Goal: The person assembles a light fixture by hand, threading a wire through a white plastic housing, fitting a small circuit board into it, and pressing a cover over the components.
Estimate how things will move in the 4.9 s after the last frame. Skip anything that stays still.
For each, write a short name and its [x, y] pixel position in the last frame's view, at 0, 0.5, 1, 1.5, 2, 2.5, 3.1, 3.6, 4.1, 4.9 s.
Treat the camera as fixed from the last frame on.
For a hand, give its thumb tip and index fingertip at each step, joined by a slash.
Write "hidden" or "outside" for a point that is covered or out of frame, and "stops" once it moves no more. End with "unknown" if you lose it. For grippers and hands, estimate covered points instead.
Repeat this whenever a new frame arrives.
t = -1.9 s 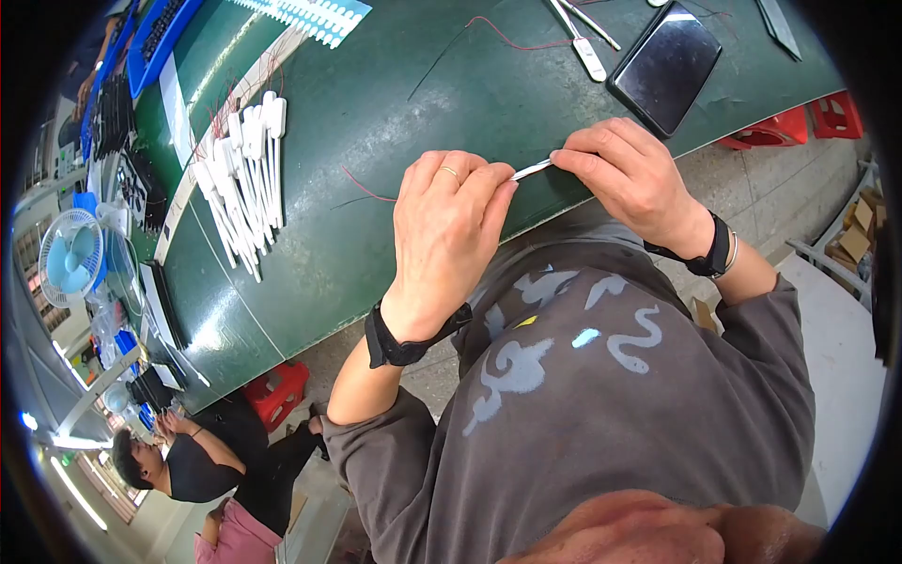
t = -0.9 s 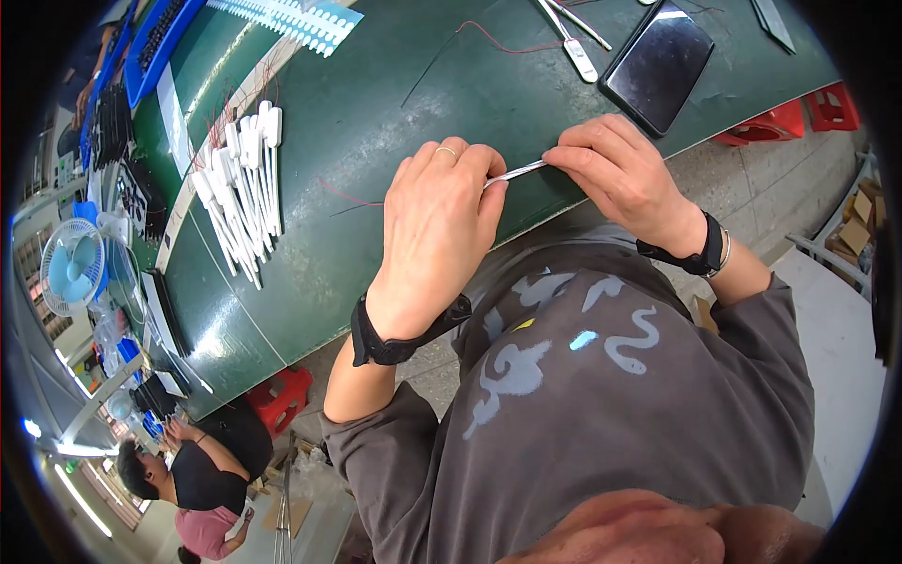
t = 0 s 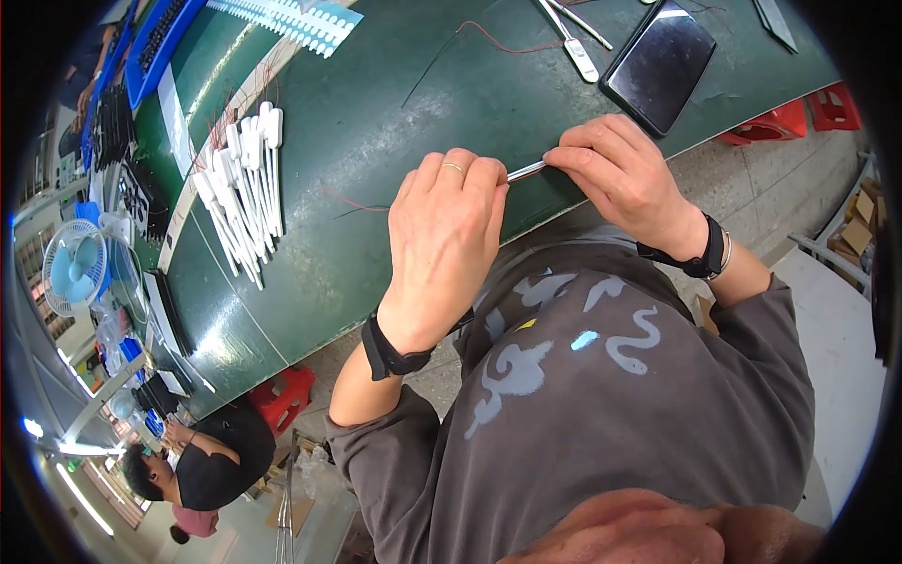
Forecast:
white plastic housing: [513, 175] [513, 177] [511, 178] [511, 178] [512, 180] [513, 179] [534, 172] [548, 167] stops
thin red and black wire: [381, 209] [384, 216] [383, 210] [387, 212] [385, 213] [388, 208] [395, 211] [408, 207] [409, 209] [418, 204]

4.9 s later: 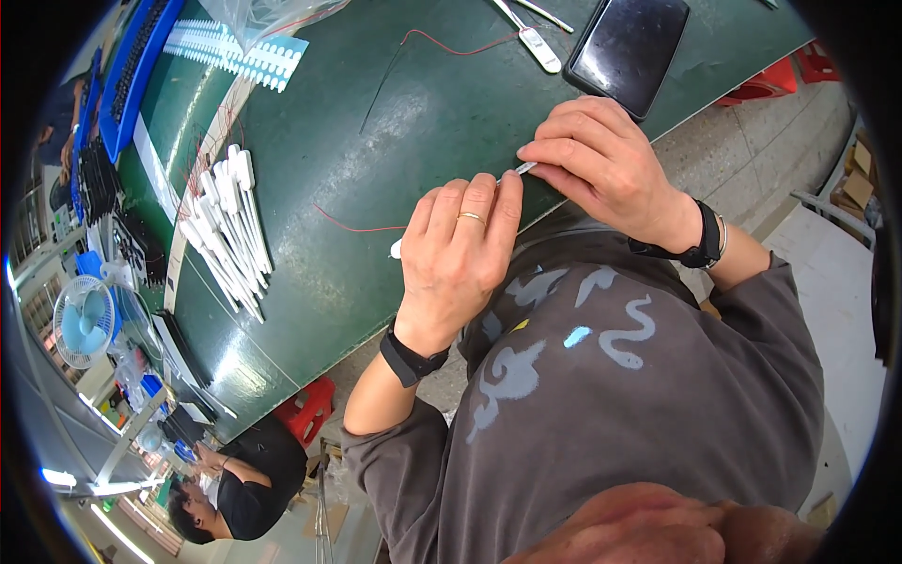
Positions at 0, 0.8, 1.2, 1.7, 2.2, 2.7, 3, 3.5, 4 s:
white plastic housing: [519, 171] [520, 171] [520, 172] [520, 173] [517, 172] [520, 173] [404, 247] [527, 169] [402, 246]
right hand: [543, 169]/[538, 155] [552, 173]/[542, 160] [554, 173]/[543, 160] [552, 176]/[542, 162] [552, 175]/[539, 160] [566, 173]/[540, 162] [564, 175]/[539, 163] [552, 169]/[552, 157] [559, 168]/[542, 161]

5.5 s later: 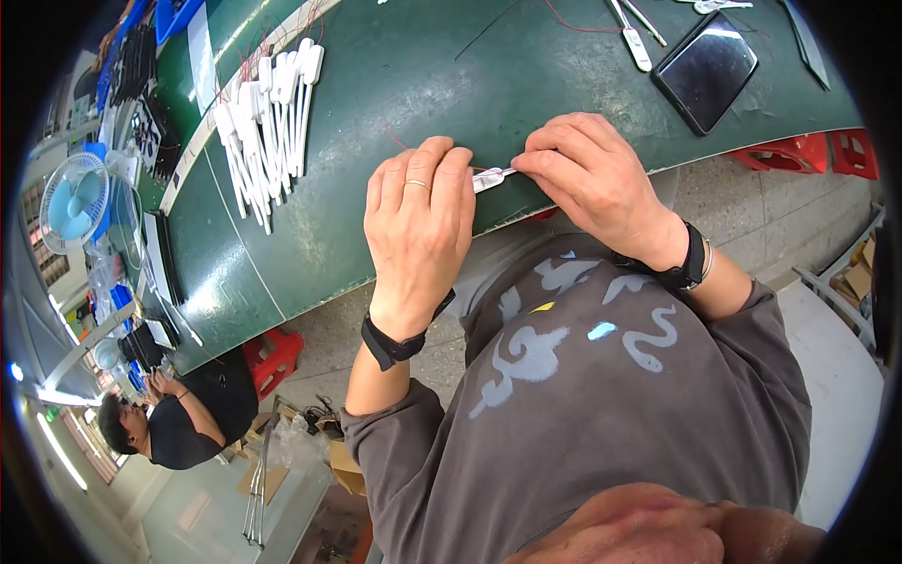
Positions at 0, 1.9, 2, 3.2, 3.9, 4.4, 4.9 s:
thin red and black wire: [479, 169] [384, 179] [382, 179] [500, 173] [502, 174] [496, 176] [495, 177]
left hand: [463, 174]/[465, 163] [491, 190]/[498, 172] [490, 188]/[496, 171] [482, 185]/[484, 171] [480, 184]/[479, 175] stops

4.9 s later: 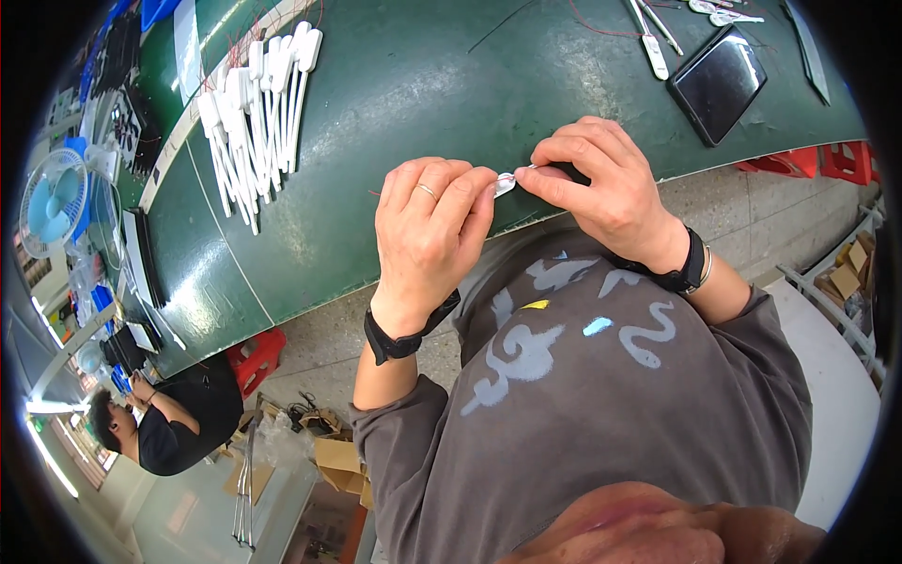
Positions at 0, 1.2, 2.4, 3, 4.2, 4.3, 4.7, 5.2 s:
white plastic housing: [510, 179] [524, 170] [505, 183] [498, 190] [482, 197] [481, 198] [532, 183] [531, 182]
thin red and black wire: [503, 178] [513, 178] [493, 182] hidden [470, 193] stops
left hand: [484, 187]/[486, 178] [486, 193]/[498, 178] [472, 191]/[476, 187] [480, 197]/[475, 189] [450, 204]/[450, 202] [452, 204]/[452, 202] [456, 205]/[455, 201] [457, 213]/[454, 201]
right hand: [550, 183]/[530, 173] [548, 190]/[531, 177] [529, 194]/[517, 181] [521, 197]/[509, 182] [525, 204]/[493, 189] stops

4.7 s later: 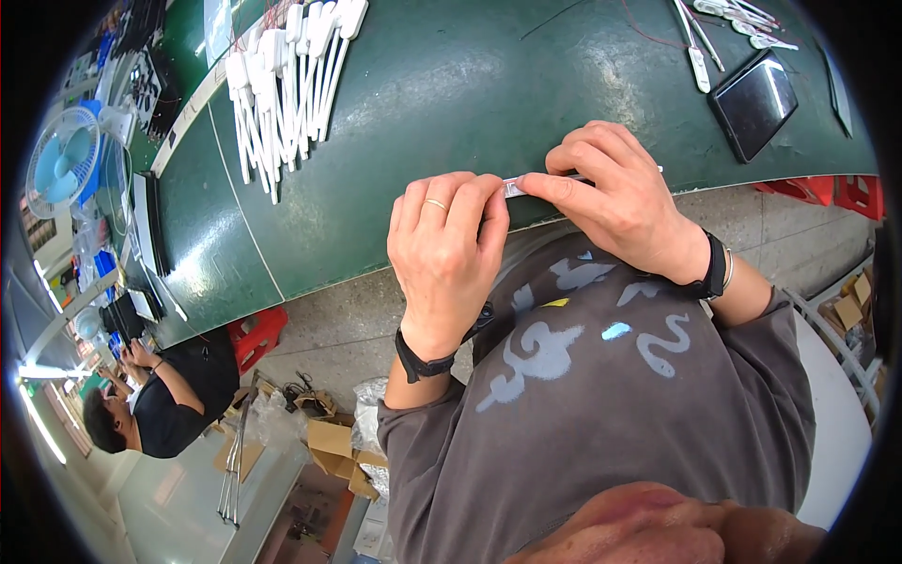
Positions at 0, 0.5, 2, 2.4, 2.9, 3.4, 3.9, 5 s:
white plastic housing: [571, 178] [571, 177] [558, 179] [557, 185] [558, 184] [559, 184] [517, 160] [550, 157]
thin red and black wire: [509, 182] [507, 183] [500, 187] [495, 188] [492, 191] [493, 193] [460, 164] [491, 149]
left hand: [491, 191]/[492, 187] [491, 200]/[492, 187] [474, 204]/[483, 190] [474, 204]/[481, 191] [477, 197]/[477, 190] [468, 193]/[470, 181] [488, 189]/[482, 176] [471, 180]/[473, 173]
right hand: [557, 195]/[531, 179] [558, 196]/[532, 180] [552, 198]/[526, 183] [552, 199]/[509, 186] [552, 201]/[511, 186] [550, 200]/[512, 186] [564, 168]/[522, 158] [588, 167]/[557, 156]

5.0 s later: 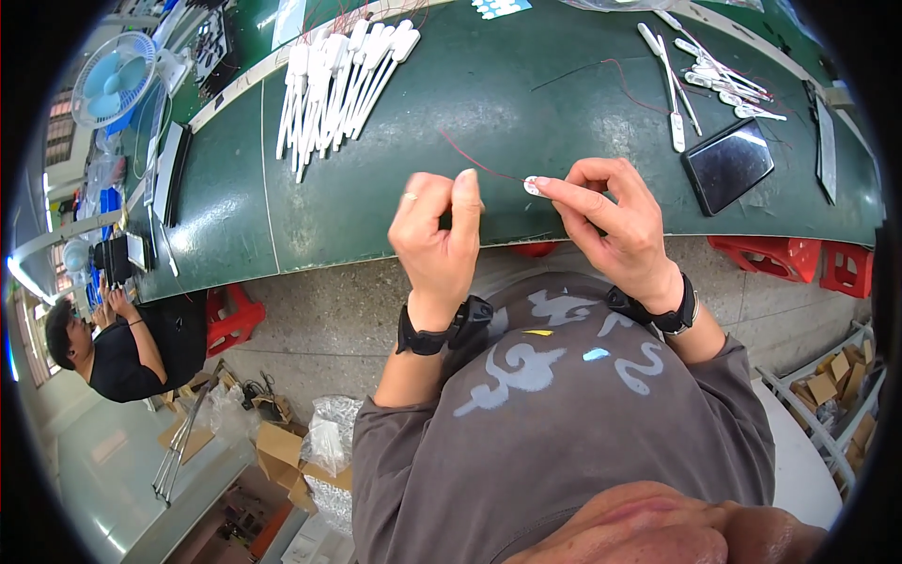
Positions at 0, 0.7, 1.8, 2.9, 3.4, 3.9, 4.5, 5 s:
white plastic housing: [536, 186] [529, 199] [522, 206] [558, 205] [559, 207] [540, 211] stops
thin red and black wire: [489, 172] [507, 195] [512, 205] [515, 206] [535, 204] [534, 212] [534, 217] hidden
left hand: [468, 199]/[472, 192] [489, 195]/[500, 179] [493, 205]/[499, 202] [507, 207]/[510, 208] [506, 206]/[506, 199] [512, 215]/[513, 205] [524, 223]/[521, 214] [527, 221]/[515, 220]
right hand: [567, 202]/[540, 183] [563, 213]/[534, 196] [563, 221]/[526, 203] [561, 222]/[525, 208] [559, 215]/[545, 190] [551, 218]/[540, 196] [552, 217]/[543, 208] [551, 218]/[543, 208]

